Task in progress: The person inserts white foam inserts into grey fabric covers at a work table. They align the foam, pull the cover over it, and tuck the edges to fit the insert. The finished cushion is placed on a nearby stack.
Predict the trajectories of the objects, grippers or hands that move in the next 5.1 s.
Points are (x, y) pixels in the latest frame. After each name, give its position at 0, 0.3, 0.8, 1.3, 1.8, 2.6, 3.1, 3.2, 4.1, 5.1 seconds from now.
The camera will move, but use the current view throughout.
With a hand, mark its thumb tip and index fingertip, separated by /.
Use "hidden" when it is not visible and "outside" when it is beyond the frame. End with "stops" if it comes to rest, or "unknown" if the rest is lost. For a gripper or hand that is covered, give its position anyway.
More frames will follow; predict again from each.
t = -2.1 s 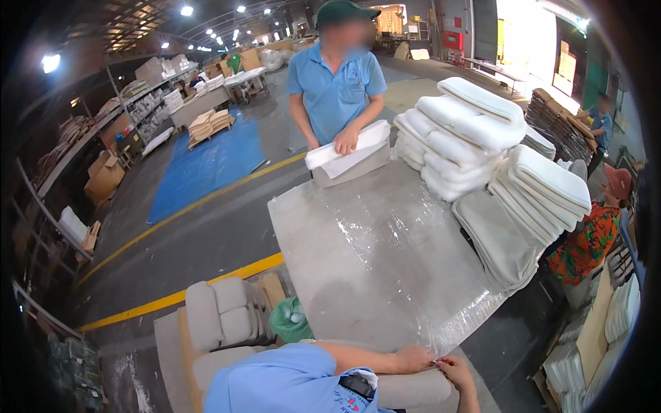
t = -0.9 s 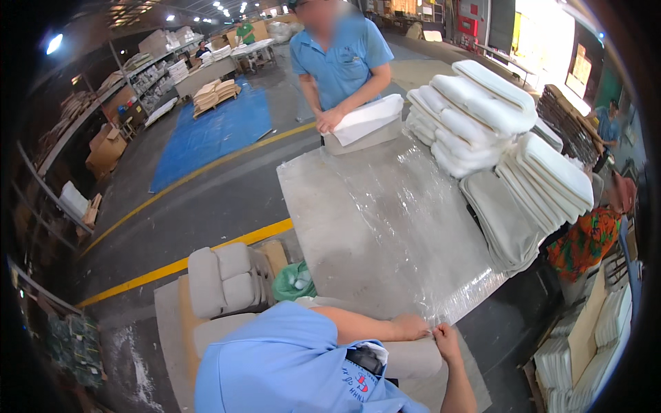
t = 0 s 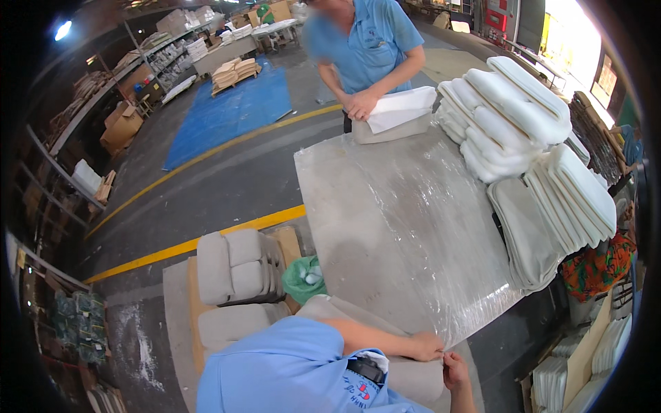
grey fabric cushion with white foam insert: (401, 373) (402, 372) (402, 369) (401, 361) (400, 363) (404, 368) (402, 371) (398, 373) (393, 380) (392, 392)
left hand: (442, 357)/(435, 352) (441, 355)/(433, 351) (442, 354)/(435, 350) (434, 358)/(425, 345) (439, 354)/(430, 350) (434, 367)/(429, 359) (435, 365)/(429, 358) (435, 364)/(432, 357) (441, 373)/(441, 367) (429, 393)/(419, 393)
right hand: (444, 350)/(443, 355) (440, 349)/(439, 355) (441, 349)/(438, 352) (439, 350)/(437, 352) (442, 351)/(441, 354) (435, 363)/(434, 363) (434, 360)/(428, 360) (434, 360)/(427, 361) (432, 369)/(425, 367) (426, 369)/(414, 365)

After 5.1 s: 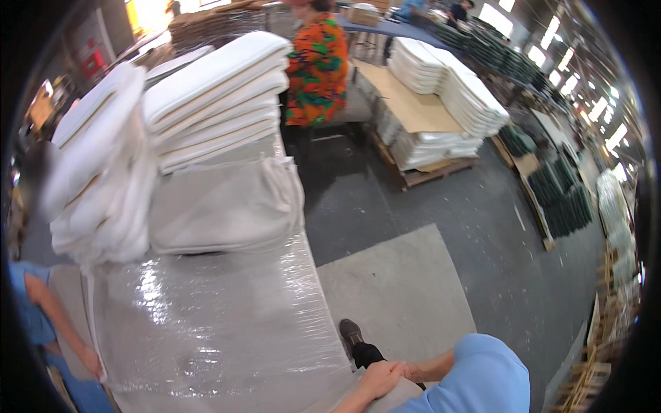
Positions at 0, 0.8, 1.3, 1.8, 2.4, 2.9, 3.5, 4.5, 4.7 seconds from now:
grey fabric cushion with white foam insert: (395, 401) outside outside outside outside outside outside (298, 400) outside
left hand: (404, 364)/(401, 369) (373, 369)/(377, 372) (354, 391)/(355, 381) outside/(318, 410) outside/(327, 410) outside outside outside outside
right hand: (371, 357)/(364, 369) (399, 360)/(391, 367) (401, 364)/(383, 381) (369, 346)/(353, 364) (380, 350)/(363, 373) (369, 355)/(370, 364) (374, 378)/(375, 361) (375, 378)/(361, 367) (353, 396)/(344, 372)

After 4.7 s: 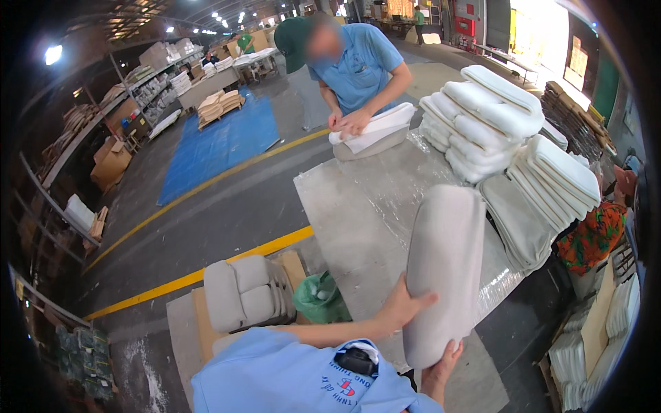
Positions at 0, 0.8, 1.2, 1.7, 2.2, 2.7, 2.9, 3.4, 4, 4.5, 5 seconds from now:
grey fabric cushion with white foam insert: (444, 274) (422, 326) (424, 348) (424, 349) (431, 355) (427, 348) (423, 351) (409, 364) (401, 365) (404, 388) (418, 388)
left hand: (434, 294)/(424, 271) (393, 316)/(408, 297) (398, 341)/(413, 325) (459, 377)/(451, 374) (453, 375)/(454, 368) (442, 371)/(445, 363) (440, 374)/(442, 368) (436, 378)/(435, 375) (434, 369)/(430, 366) (439, 381)/(434, 378) (463, 381)/(455, 381)
right hand: (452, 342)/(457, 336) (441, 353)/(436, 355) (435, 368)/(432, 363) (431, 366)/(428, 358) (434, 369)/(429, 366) (434, 369)/(426, 365) (433, 374)/(426, 368) (428, 378)/(426, 371) (429, 369)/(427, 365) (433, 381)/(432, 376) (431, 377)/(429, 374)

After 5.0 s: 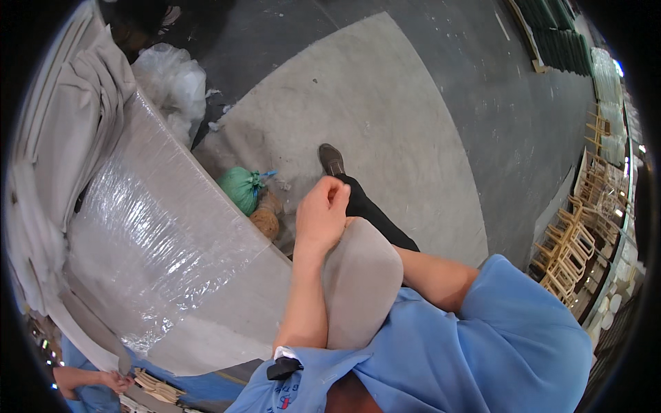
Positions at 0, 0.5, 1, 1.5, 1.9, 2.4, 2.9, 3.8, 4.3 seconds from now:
grey fabric cushion with white foam insert: (359, 281) (366, 287) (354, 306) (345, 300) (309, 320) (294, 313) (287, 306) (289, 289) (289, 291)
left hand: (353, 195)/(351, 204) (361, 192)/(373, 210) (340, 298)/(338, 265) (339, 301)/(338, 272) (265, 308)/(253, 296) (261, 304)/(258, 301) (246, 312)/(244, 312) (269, 320)/(278, 313) (272, 317)/(278, 313)
right hand: (339, 223)/(335, 231) (323, 215)/(316, 223) (378, 211)/(345, 224) (350, 187)/(344, 227) (293, 221)/(307, 269) (226, 266)/(243, 283) (239, 293)/(236, 273) (221, 266)/(229, 246) (226, 262)/(241, 256)

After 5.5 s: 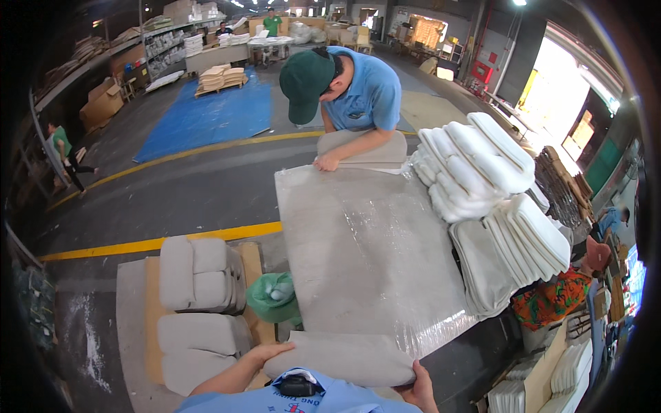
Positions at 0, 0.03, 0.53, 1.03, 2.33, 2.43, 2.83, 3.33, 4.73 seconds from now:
grey fabric cushion with white foam insert: (341, 357) (340, 357) (418, 309) (351, 362) (344, 363) (349, 361) (354, 364) (346, 370) (381, 301)
left hand: (298, 341)/(296, 345) (298, 339)/(297, 343) (316, 327)/(331, 335) (328, 338)/(325, 337) (331, 318)/(326, 314) (324, 309)/(321, 302) (291, 354)/(276, 339) (291, 337)/(276, 345) (345, 212)/(365, 225)
right hand: (422, 355)/(423, 347) (421, 357)/(420, 349) (424, 357)/(441, 329) (365, 387)/(352, 366) (366, 326)/(368, 326) (380, 321)/(381, 317) (408, 368)/(417, 373) (409, 362)/(412, 375) (366, 385)/(391, 379)

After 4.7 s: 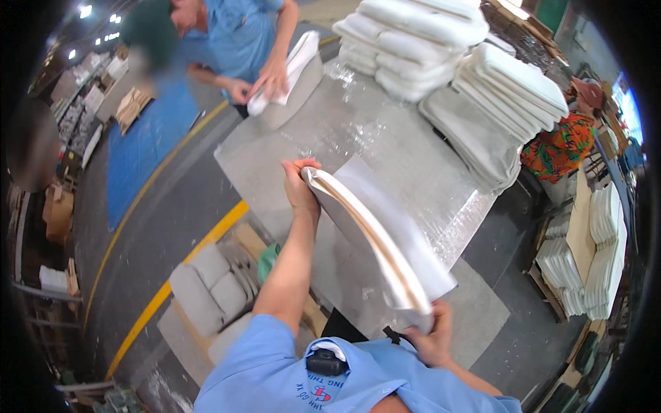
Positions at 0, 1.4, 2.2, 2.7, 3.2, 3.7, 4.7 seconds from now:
grey fabric cushion with white foam insert: (372, 235) (378, 241) (382, 243) stops
left hand: (281, 161)/(311, 160) (338, 141)/(370, 157) (354, 163)/(350, 164) (367, 140)/(363, 148) (406, 117)/(419, 148) (391, 115)/(413, 133) (290, 188)/(297, 194)
right hand: (403, 331)/(427, 309) (361, 174)/(354, 163) (369, 165)/(363, 157) (367, 166)/(362, 165) (368, 175)/(368, 176) (374, 181)/(374, 181) (464, 268)/(441, 259)

